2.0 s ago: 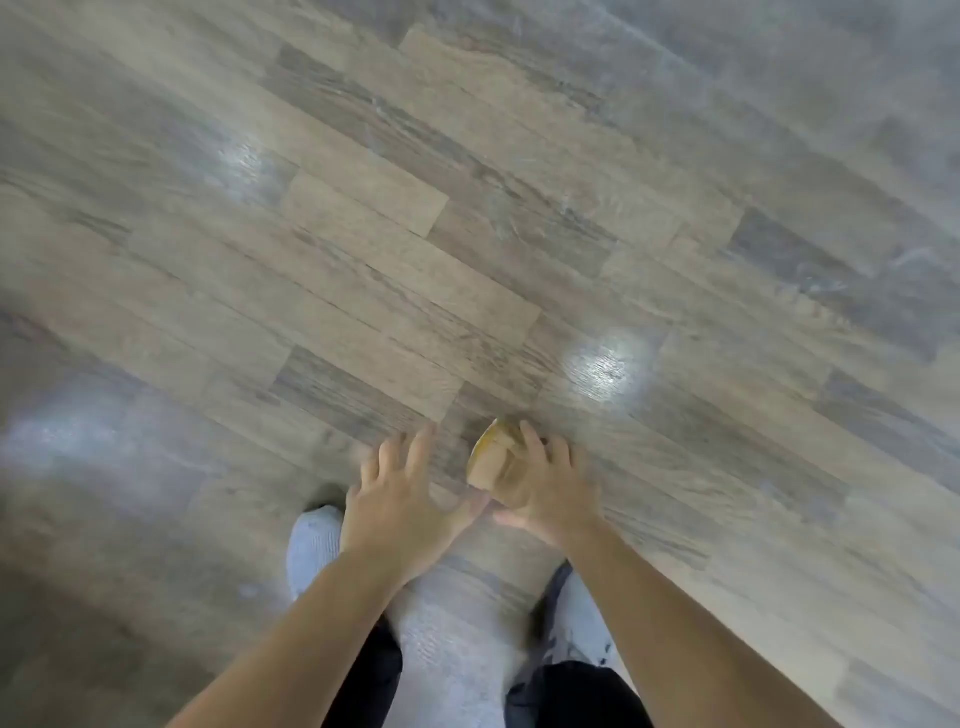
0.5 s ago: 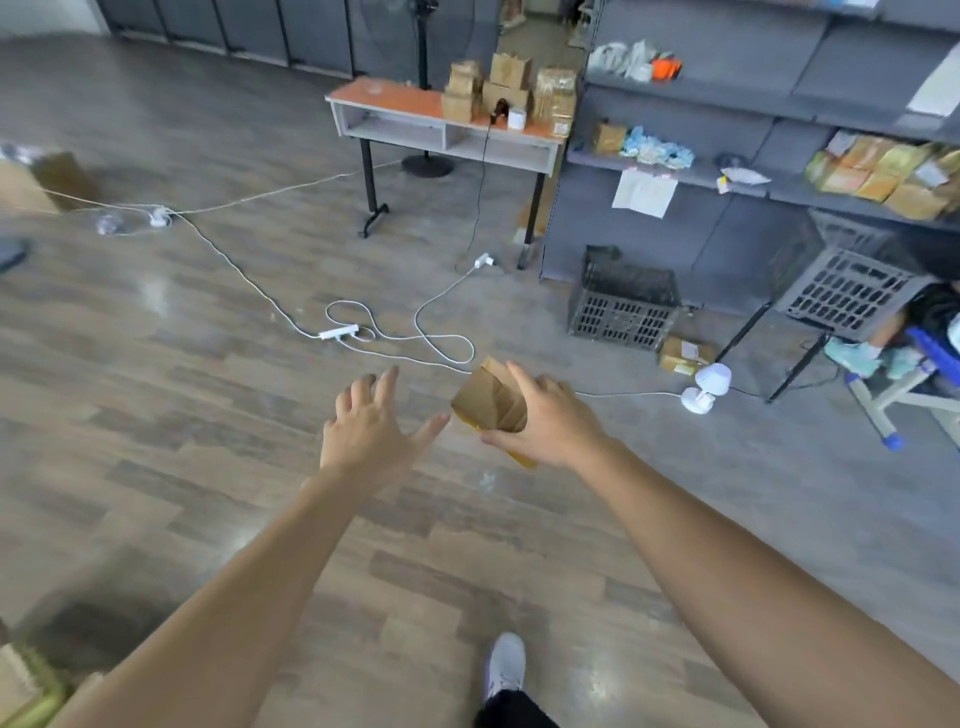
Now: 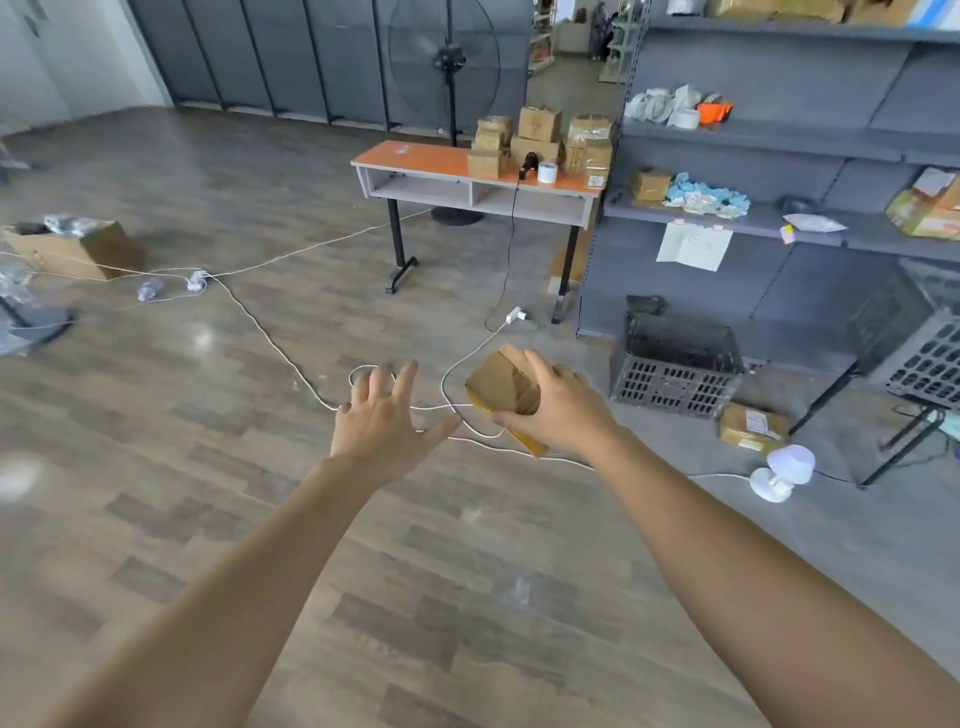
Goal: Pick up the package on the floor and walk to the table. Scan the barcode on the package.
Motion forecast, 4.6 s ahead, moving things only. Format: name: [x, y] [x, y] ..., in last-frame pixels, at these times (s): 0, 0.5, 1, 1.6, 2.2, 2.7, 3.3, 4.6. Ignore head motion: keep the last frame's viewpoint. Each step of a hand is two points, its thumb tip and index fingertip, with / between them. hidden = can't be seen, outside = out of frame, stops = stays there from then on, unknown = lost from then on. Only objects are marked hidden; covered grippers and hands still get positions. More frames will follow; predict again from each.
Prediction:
small cardboard package with yellow tape: [506, 393] [463, 258] [453, 195] [467, 144] [478, 119] [498, 123] [511, 127] [515, 140]
left hand: [458, 414]/[414, 360] [428, 254]/[401, 229] [429, 186]/[413, 173] [446, 139]/[434, 133] [462, 113]/[455, 111] [484, 129]/[488, 115] [504, 124]/[507, 120] [511, 138]/[504, 146]
right hand: [491, 418]/[525, 348] [451, 269]/[476, 226] [442, 200]/[466, 172] [460, 148]/[476, 127] [470, 123]/[488, 108] [495, 117]/[508, 113] [515, 117]/[517, 126] [530, 153]/[530, 154]

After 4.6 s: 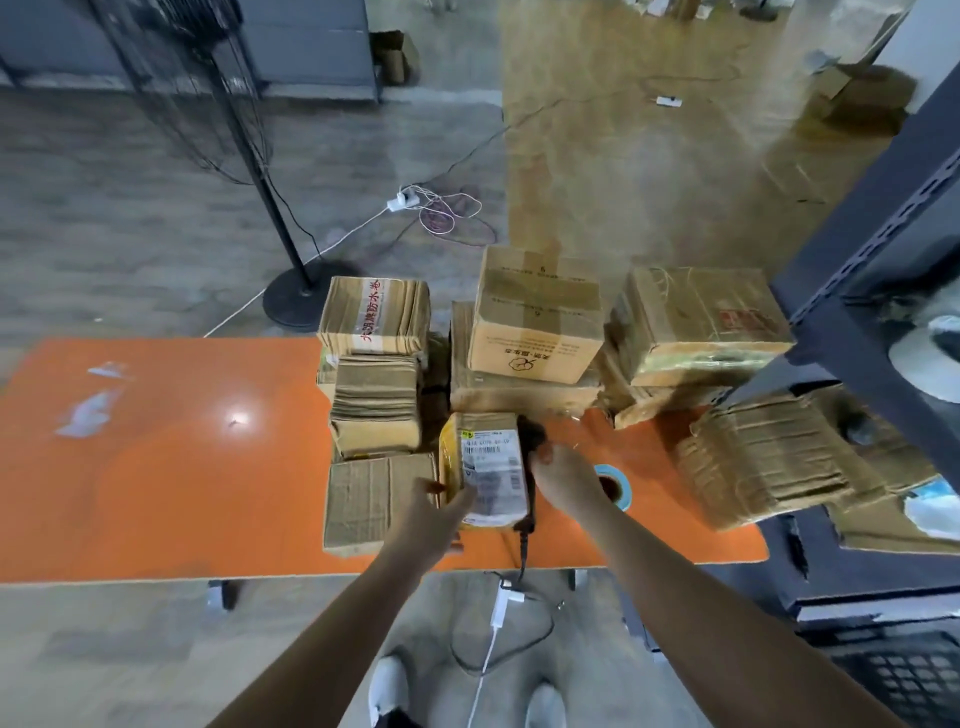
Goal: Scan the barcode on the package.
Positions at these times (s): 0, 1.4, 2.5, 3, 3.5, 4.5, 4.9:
small cardboard package with yellow tape: [486, 470] [501, 471] [517, 475] [509, 476] [511, 470] [531, 471] [531, 471]
black handheld barcode scanner: [530, 446] [558, 448] [587, 470] [566, 454] [581, 454] [653, 474] [652, 455]
left hand: [478, 487]/[448, 486] [498, 496]/[478, 502] [509, 497]/[478, 462] [494, 499]/[482, 470] [488, 500]/[479, 460] [571, 497]/[567, 458] [577, 499]/[577, 467]
right hand: [533, 458]/[540, 477] [541, 441]/[547, 464] [566, 457]/[574, 482] [548, 448]/[560, 472] [561, 447]/[568, 466] [628, 471]/[643, 478] [635, 472]/[638, 462]

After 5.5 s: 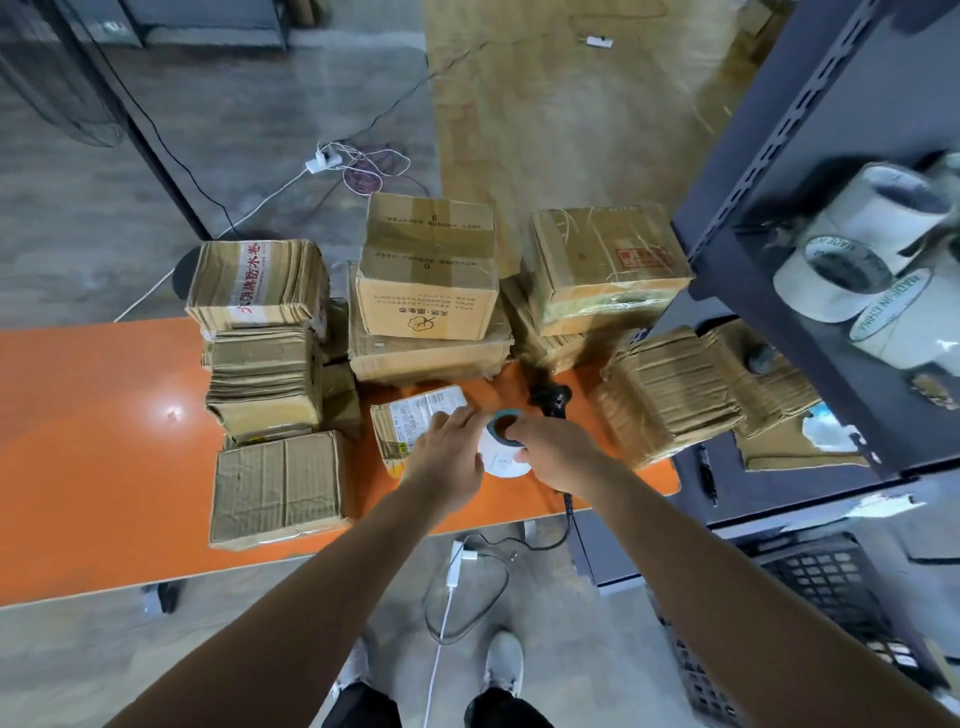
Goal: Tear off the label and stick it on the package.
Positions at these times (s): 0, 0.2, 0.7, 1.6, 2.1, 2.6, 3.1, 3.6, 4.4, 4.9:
roll of white labels with blue backing: [504, 443] [503, 441] [472, 386] [462, 365] [461, 365] [457, 368] [451, 370] [464, 371] [465, 397] [503, 409]
white sticker label: hidden hidden hidden hidden hidden hidden hidden [477, 370] [476, 394] [475, 394]
left hand: [476, 448]/[487, 408] [491, 446]/[493, 415] [475, 371]/[465, 381] [447, 364]/[442, 361] [441, 351]/[442, 344] [443, 349]/[441, 351] [440, 350]/[436, 356] [456, 348]/[455, 346] [453, 378]/[455, 380] [456, 394]/[456, 388]
right hand: [525, 449]/[513, 441] [519, 429]/[501, 420] [494, 358]/[504, 341] [469, 373]/[475, 321] [478, 356]/[480, 338] [484, 358]/[488, 343] [489, 358]/[482, 369] [507, 353]/[500, 362] [506, 362]/[510, 357] [522, 394]/[528, 378]

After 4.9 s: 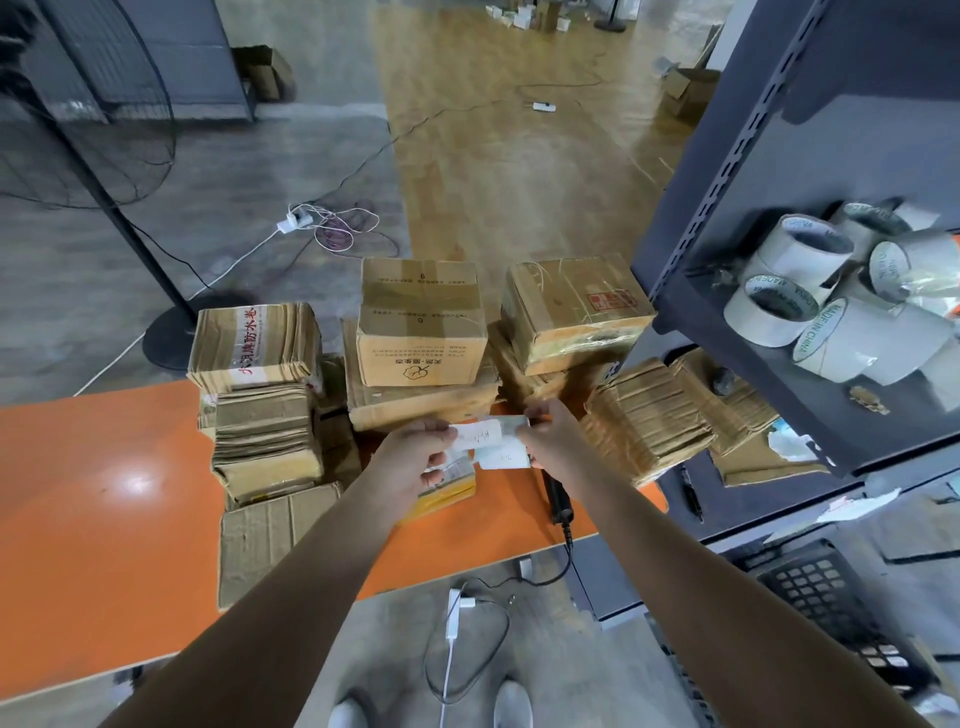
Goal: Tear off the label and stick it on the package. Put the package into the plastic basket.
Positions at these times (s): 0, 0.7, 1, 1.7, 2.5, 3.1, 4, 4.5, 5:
small cardboard package with yellow tape: [444, 480] [444, 480] [444, 480] [444, 480] [444, 480] [444, 480] [450, 444] [506, 473] outside
roll of white labels with blue backing: [507, 446] [499, 476] [503, 487] stops
white sticker label: [474, 435] [429, 472] [428, 473] [434, 455] [439, 460] [434, 460] [469, 446] [520, 502] outside
left hand: [457, 436]/[456, 430] [418, 469]/[422, 471] [412, 482]/[416, 482] [427, 456]/[415, 455] [425, 461]/[407, 462] [424, 466]/[379, 458] [455, 478]/[382, 410] [467, 492]/[414, 418] outside/[632, 652]
right hand: [516, 431]/[521, 416] [492, 476]/[504, 463] [480, 459]/[488, 467] [458, 431]/[466, 447] [458, 448]/[469, 451] [445, 442]/[468, 453] [478, 405]/[479, 409] [551, 443]/[553, 430] outside

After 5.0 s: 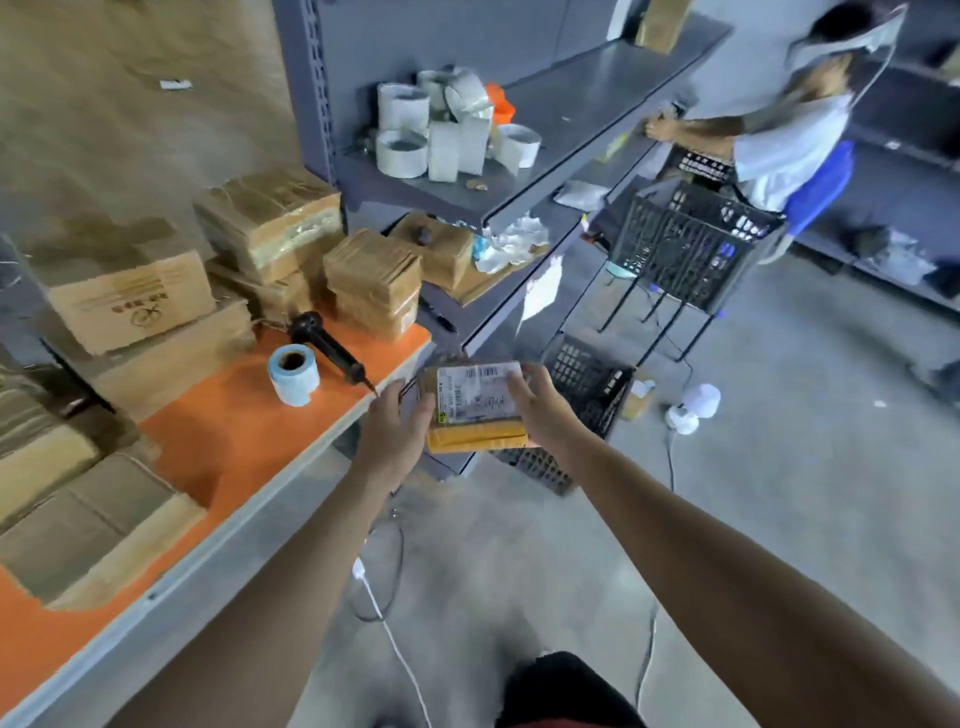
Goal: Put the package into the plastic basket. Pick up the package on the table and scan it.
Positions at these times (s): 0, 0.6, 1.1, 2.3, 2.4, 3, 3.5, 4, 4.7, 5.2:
small cardboard package with yellow tape: [477, 405] [784, 453] [850, 406] [556, 397] [546, 407] [520, 431] [528, 427] [528, 427] [528, 427] hidden
white sticker label: [486, 399] [825, 457] [892, 401] [562, 390] [551, 401] [525, 427] [564, 397] [564, 397] hidden hidden
left hand: [429, 392]/[408, 381] [748, 411]/[705, 425] [805, 393]/[757, 380] [562, 394]/[538, 394] [556, 400]/[534, 395] [541, 418]/[520, 408] [573, 390]/[547, 382] [676, 319]/[645, 329] [684, 416]/[641, 448] [500, 444]/[423, 482]
right hand: [508, 369]/[513, 373] [816, 426]/[795, 422] [875, 379]/[849, 377] [554, 383]/[551, 383] [543, 395]/[542, 395] [519, 422]/[517, 420] [554, 378]/[548, 377] [661, 292]/[635, 291] [666, 372]/[602, 339] [476, 395]/[427, 366]

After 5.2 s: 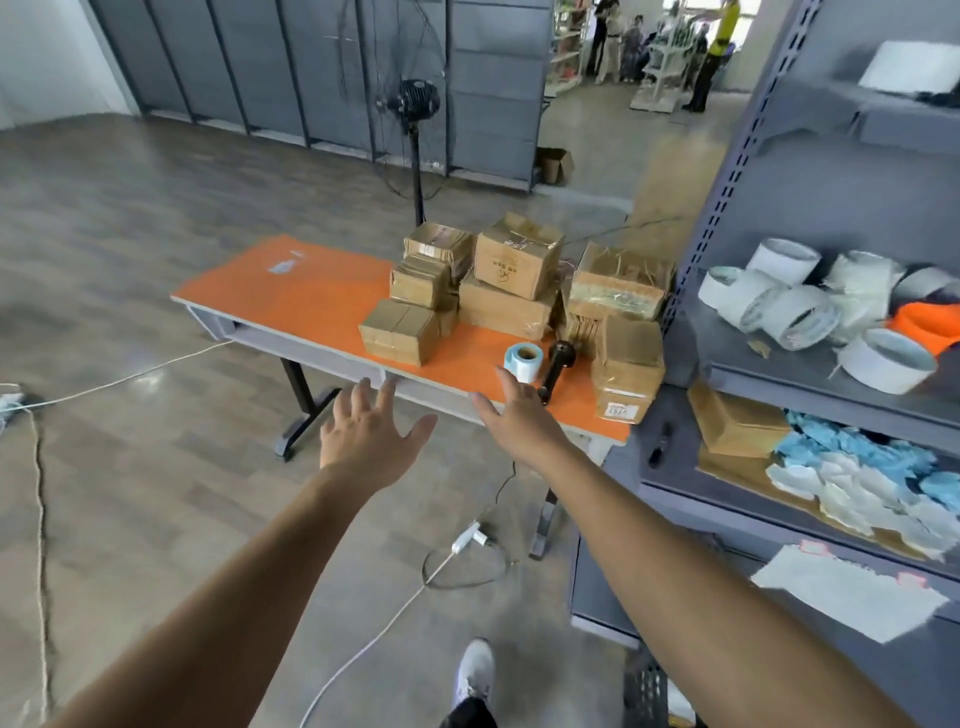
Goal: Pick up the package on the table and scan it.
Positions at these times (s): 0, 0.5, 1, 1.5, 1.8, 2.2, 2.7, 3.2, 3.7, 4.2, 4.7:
brown cardboard box with shipping label: [399, 332] [399, 332] [399, 332] [409, 336] [447, 335] [472, 330] [477, 331] [472, 336] [456, 346] [469, 340] [476, 333]
left hand: [432, 410]/[390, 369] [415, 316]/[388, 296] [387, 298]/[373, 292] [396, 304]/[397, 305] [430, 294]/[430, 310] [446, 314]/[450, 307] [452, 322]/[450, 318] [448, 341]/[446, 318] [436, 355]/[442, 327] [455, 358]/[460, 321] [485, 354]/[485, 315]
right hand: [473, 390]/[494, 365] [449, 308]/[467, 302] [424, 300]/[445, 314] [432, 303]/[450, 323] [482, 299]/[481, 330] [491, 322]/[510, 321] [494, 326]/[508, 324] [483, 335]/[501, 327] [464, 336]/[477, 322] [476, 332]/[492, 319] [540, 352]/[558, 354]

